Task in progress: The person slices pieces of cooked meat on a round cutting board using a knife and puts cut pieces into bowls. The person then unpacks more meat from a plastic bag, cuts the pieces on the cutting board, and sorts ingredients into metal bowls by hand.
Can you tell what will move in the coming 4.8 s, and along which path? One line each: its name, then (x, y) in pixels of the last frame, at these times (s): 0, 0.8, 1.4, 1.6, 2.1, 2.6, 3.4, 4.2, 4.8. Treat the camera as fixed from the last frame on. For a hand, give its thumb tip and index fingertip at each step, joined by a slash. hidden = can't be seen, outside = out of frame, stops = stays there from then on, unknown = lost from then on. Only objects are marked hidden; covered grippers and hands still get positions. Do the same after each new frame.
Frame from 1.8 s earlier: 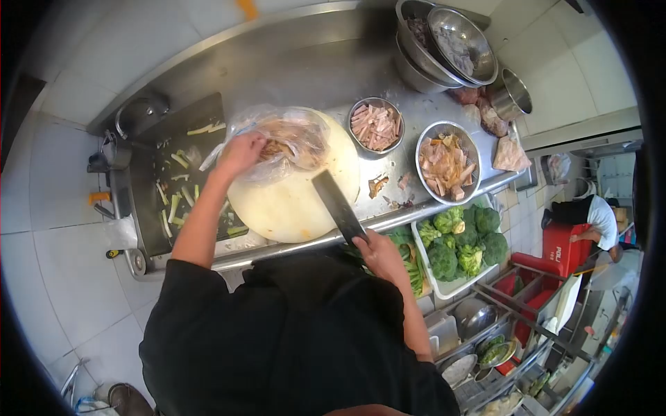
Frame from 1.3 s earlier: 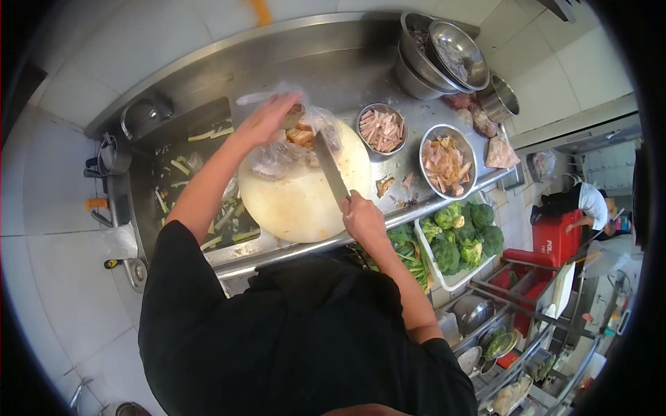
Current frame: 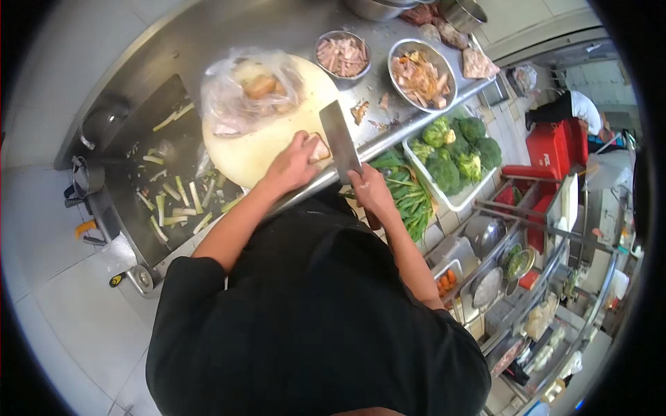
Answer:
steel cleaver with wooden handle: (342, 146) (315, 143) (342, 156) (347, 154) (344, 151) (337, 159) (324, 170) (330, 178) (335, 159)
block of cooked pork with pale fat: (315, 150) (305, 160) (304, 157) (305, 155) (309, 148) (312, 154) (307, 150) (306, 158) (305, 147)
thin meat trimming: hidden (311, 133) (347, 105) hidden hidden hidden hidden hidden hidden
left hand: (316, 168)/(317, 141) (303, 168)/(302, 151) (346, 106)/(346, 101) (418, 80)/(417, 61) (301, 162)/(305, 141) (305, 158)/(305, 145) (295, 157)/(296, 148) (295, 160)/(295, 152) (292, 151)/(296, 142)
right hand: (351, 171)/(356, 176) (343, 173)/(342, 170) (370, 183)/(372, 172) (373, 181)/(376, 173) (355, 167)/(354, 178) (346, 176)/(342, 185) (331, 185)/(331, 191) (343, 195)/(347, 203) (356, 190)/(359, 179)

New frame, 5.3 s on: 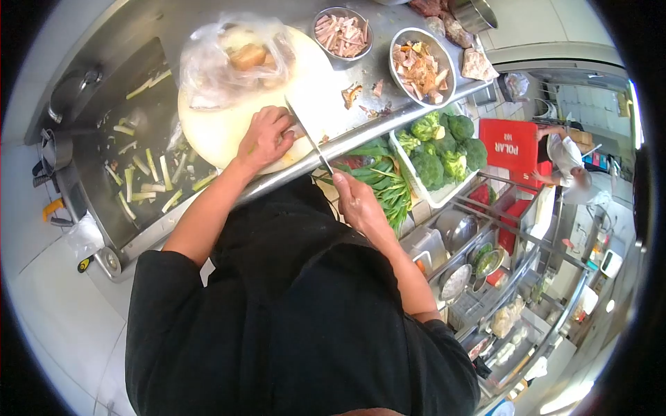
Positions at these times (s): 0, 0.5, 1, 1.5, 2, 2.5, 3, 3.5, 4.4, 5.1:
steel cleaver with wooden handle: (312, 140) (306, 134) (303, 139) (290, 128) (290, 129) (297, 145) (302, 129) (301, 139) (299, 146) (335, 153)
block of cooked pork with pale fat: (296, 130) (292, 131) (289, 133) (287, 133) (286, 135) (283, 137) (286, 126) (285, 129) (293, 122) (319, 111)
left hand: (289, 135)/(292, 123) (290, 134)/(290, 123) (286, 135)/(285, 127) (285, 135)/(283, 128) (281, 138)/(281, 129) (279, 138)/(280, 131) (271, 134)/(270, 129) (278, 139)/(280, 130) (261, 150)/(258, 146) (321, 111)/(318, 89)
right hand: (339, 175)/(335, 174) (331, 164)/(328, 164) (328, 170)/(327, 171) (316, 156)/(315, 159) (316, 158)/(316, 162) (320, 172)/(317, 176) (329, 168)/(326, 165) (326, 169)/(324, 176) (323, 185)/(335, 171) (359, 160)/(355, 193)

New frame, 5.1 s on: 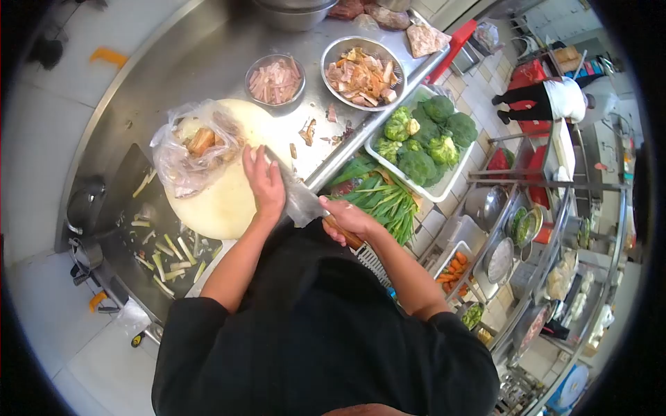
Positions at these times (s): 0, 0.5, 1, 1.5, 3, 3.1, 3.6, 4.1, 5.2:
steel cleaver with wooden handle: (297, 198) (326, 114) (281, 168) (283, 169) (261, 192) (253, 186) (246, 188) (291, 198) (267, 135)
block of cooked pork with pale fat: (270, 166) (273, 77) hidden hidden hidden hidden hidden hidden hidden
browned chunk of cooked meat: hidden (200, 143) (200, 143) (186, 135) (255, 188) (255, 191) (253, 195) (266, 172) hidden
left hand: (273, 164)/(263, 147) (285, 79)/(281, 67) (201, 164)/(188, 153) (186, 141)/(188, 143) (259, 204)/(253, 196) (257, 205)/(252, 198) (254, 204)/(248, 196) (271, 172)/(261, 158) (249, 163)/(247, 142)
right hand: (320, 196)/(329, 226) (350, 127)/(345, 157) (310, 188)/(323, 197) (305, 194)/(313, 200) (289, 211)/(296, 210) (280, 203)/(290, 202) (275, 193)/(294, 212) (309, 192)/(315, 217) (289, 165)/(293, 166)

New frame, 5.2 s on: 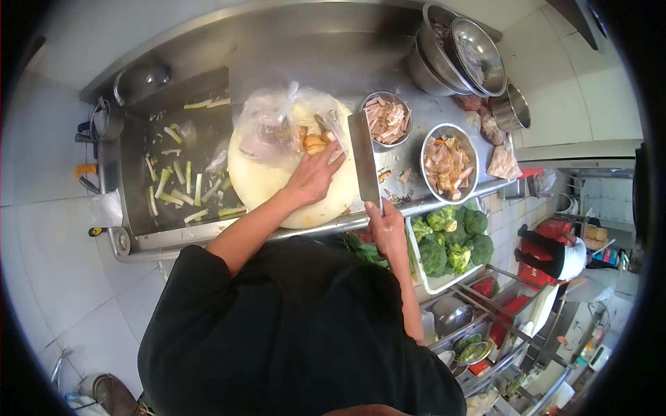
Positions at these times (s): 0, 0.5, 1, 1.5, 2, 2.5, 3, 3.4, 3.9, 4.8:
steel cleaver with wooden handle: (365, 166) (370, 184) (370, 192) (352, 194) (358, 204) (343, 219) (326, 198) (318, 193) (316, 197) (413, 227)
browned chunk of cooked meat: hidden hidden hidden hidden (326, 196) (323, 203) (320, 202) (316, 205) (321, 195) (427, 185)
left hand: (331, 174)/(342, 156) (334, 135)/(339, 114) (315, 138)/(304, 120) (328, 119)/(322, 106) (325, 187)/(323, 181) (317, 212)/(320, 201) (316, 213)/(317, 202) (315, 212)/(316, 204) (310, 213)/(312, 206) (430, 197)/(440, 183)
right hand: (367, 204)/(365, 204) (366, 220)/(364, 231) (364, 228)/(363, 238) (353, 233)/(352, 232) (356, 238)/(354, 241) (356, 250)/(352, 253) (343, 228)/(345, 232) (336, 222)/(339, 227) (331, 228)/(335, 234) (423, 238)/(400, 260)

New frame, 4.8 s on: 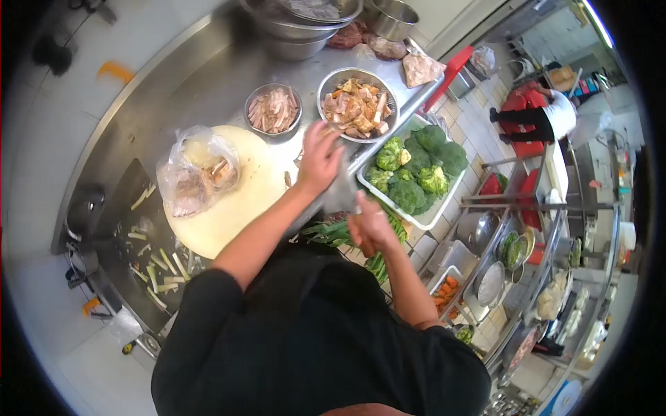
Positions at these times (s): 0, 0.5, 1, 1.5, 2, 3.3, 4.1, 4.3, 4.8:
steel cleaver with wooden handle: (343, 187) (333, 164) (278, 184) (280, 187) (292, 189) (265, 225) (302, 201) (291, 224) (378, 146)
browned chunk of cooked meat: hidden hidden hidden (197, 161) (260, 197) (247, 214) (260, 202) (267, 195) (348, 113)
left hand: (340, 150)/(339, 131) (212, 135)/(208, 130) (233, 185)/(229, 168) (205, 169)/(199, 156) (265, 205)/(253, 188) (244, 228)/(243, 220) (264, 215)/(248, 198) (276, 198)/(268, 182) (354, 114)/(352, 102)
right hand: (360, 190)/(353, 223) (360, 180)/(357, 210) (303, 195)/(310, 215) (305, 198)/(313, 220) (317, 206)/(320, 222) (296, 239)/(304, 243) (330, 206)/(328, 231) (308, 220)/(308, 243) (391, 163)/(379, 185)

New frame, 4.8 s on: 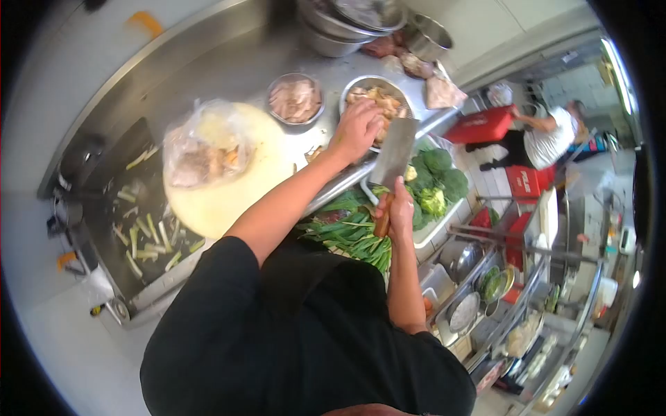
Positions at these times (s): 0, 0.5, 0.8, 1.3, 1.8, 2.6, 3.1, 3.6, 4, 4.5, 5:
steel cleaver with wooden handle: (393, 158) (300, 186) (287, 191) (282, 201) (262, 200) (253, 199) (251, 205) (291, 194) (308, 206) (374, 136) (241, 183)
golden chunk of cooked meat: (230, 158) (235, 150) (212, 145) (253, 204) (256, 206) (250, 206) (248, 200) (257, 194) (291, 169) hidden hidden
left hand: (379, 122)/(379, 111) (236, 159)/(234, 154) (224, 150)/(219, 143) (256, 213)/(250, 197) (258, 216)/(257, 206) (251, 217)/(249, 211) (251, 219)/(247, 215) (260, 203)/(249, 181) (297, 173)/(291, 158) (375, 94)/(376, 77) (132, 144)/(130, 136)
right hand: (402, 177)/(386, 196) (318, 215)/(319, 227) (300, 221)/(305, 229) (303, 226)/(307, 232) (283, 229)/(289, 231) (275, 221)/(286, 228) (270, 230)/(283, 237) (319, 208)/(320, 235) (324, 204)/(323, 231) (385, 168)/(377, 179) (282, 189)/(272, 177)

